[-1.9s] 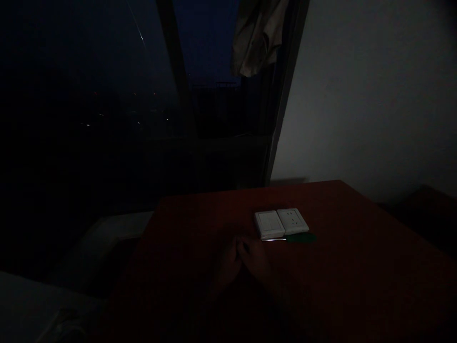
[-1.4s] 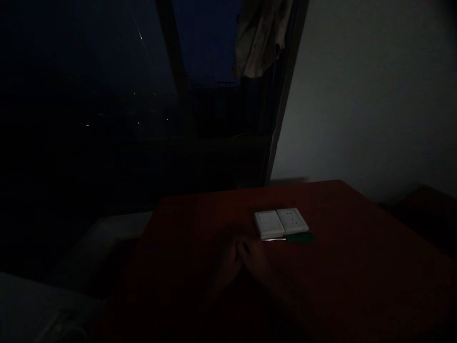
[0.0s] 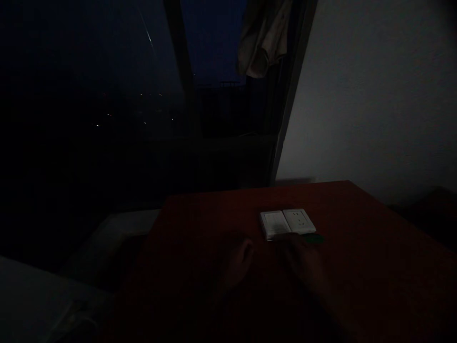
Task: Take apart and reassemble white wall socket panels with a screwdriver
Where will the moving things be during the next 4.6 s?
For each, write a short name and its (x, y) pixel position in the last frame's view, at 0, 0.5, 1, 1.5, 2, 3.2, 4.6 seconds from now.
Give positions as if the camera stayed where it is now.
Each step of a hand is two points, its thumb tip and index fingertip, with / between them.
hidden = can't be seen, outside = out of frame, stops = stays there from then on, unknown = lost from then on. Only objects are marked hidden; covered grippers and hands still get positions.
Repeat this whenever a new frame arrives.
green-handled screwdriver: (297, 239) (297, 245) (305, 249) (323, 216) (313, 217) (279, 232) (289, 290)
white switch panel body: (274, 224) (274, 224) (274, 224) (274, 224) (274, 224) (238, 243) (242, 245)
white five-hole socket panel: (299, 221) (299, 221) (299, 221) (299, 221) (297, 222) (264, 238) (267, 239)
left hand: (252, 249)/(255, 249) (252, 252)/(256, 252) (252, 249)/(255, 246) (273, 240)/(264, 211) (276, 239)/(269, 212) (239, 260)/(233, 228) (248, 265)/(243, 230)
right hand: (285, 246)/(277, 240) (309, 252)/(298, 238) (318, 258)/(307, 244) (320, 221)/(318, 219) (306, 220)/(306, 227) (275, 237)/(275, 244) (301, 308)/(292, 286)

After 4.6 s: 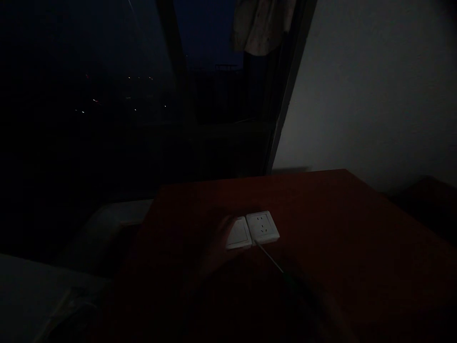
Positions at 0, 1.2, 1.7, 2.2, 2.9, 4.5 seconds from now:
green-handled screwdriver: (283, 273) (273, 280) (266, 283) (266, 281) (265, 283) (267, 278)
white switch panel body: (238, 232) (236, 234) (235, 234) (235, 234) (233, 235) (241, 248)
right hand: (294, 289)/(286, 270) (281, 304)/(274, 278) (272, 303)/(270, 285) (269, 298)/(266, 278) (269, 294)/(264, 281) (270, 285)/(265, 275)

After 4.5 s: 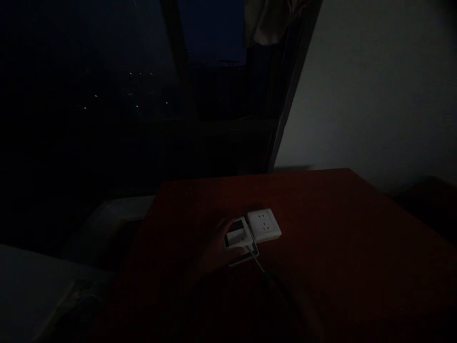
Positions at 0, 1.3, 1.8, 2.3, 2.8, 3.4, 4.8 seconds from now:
green-handled screwdriver: (266, 274) (283, 264) (287, 255) (280, 235) (283, 245) (284, 260) hidden
white square trim frame: (238, 233) (218, 216) stops
white switch rocker cover: hidden hidden hidden hidden hidden (247, 245) (216, 216)
left hand: (242, 248)/(239, 218) (245, 253)/(244, 229) (244, 261)/(243, 231) (246, 262)/(246, 232) (246, 264)/(245, 233) (249, 262)/(247, 233) (235, 263)/(236, 232)
right hand: (270, 281)/(264, 272) (291, 275)/(280, 265) (296, 268)/(279, 260) (286, 236)/(286, 244) (287, 242)/(291, 253) (291, 264)/(278, 260) unknown

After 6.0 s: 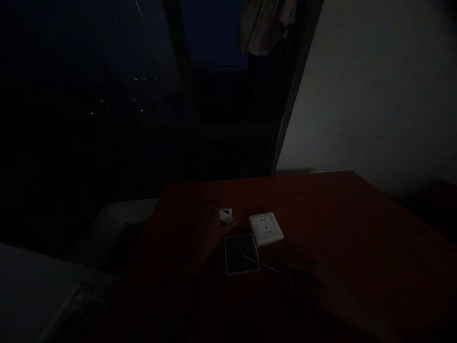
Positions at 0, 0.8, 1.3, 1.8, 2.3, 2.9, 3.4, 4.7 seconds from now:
green-handled screwdriver: (281, 272) (286, 241) (280, 242) (278, 242) (274, 239) (263, 232) (259, 230) (261, 228)
left hand: (234, 222)/(222, 214) (252, 272)/(242, 235) (251, 271)/(241, 235) (252, 272)/(241, 235) (251, 271)/(241, 235) stops
right hand: (288, 274)/(280, 276) (306, 251)/(291, 242) (291, 240)/(284, 244) (288, 239)/(280, 242) (276, 234)/(279, 240) (260, 233)/(249, 220) (258, 221)/(251, 210) (262, 216)/(268, 213)

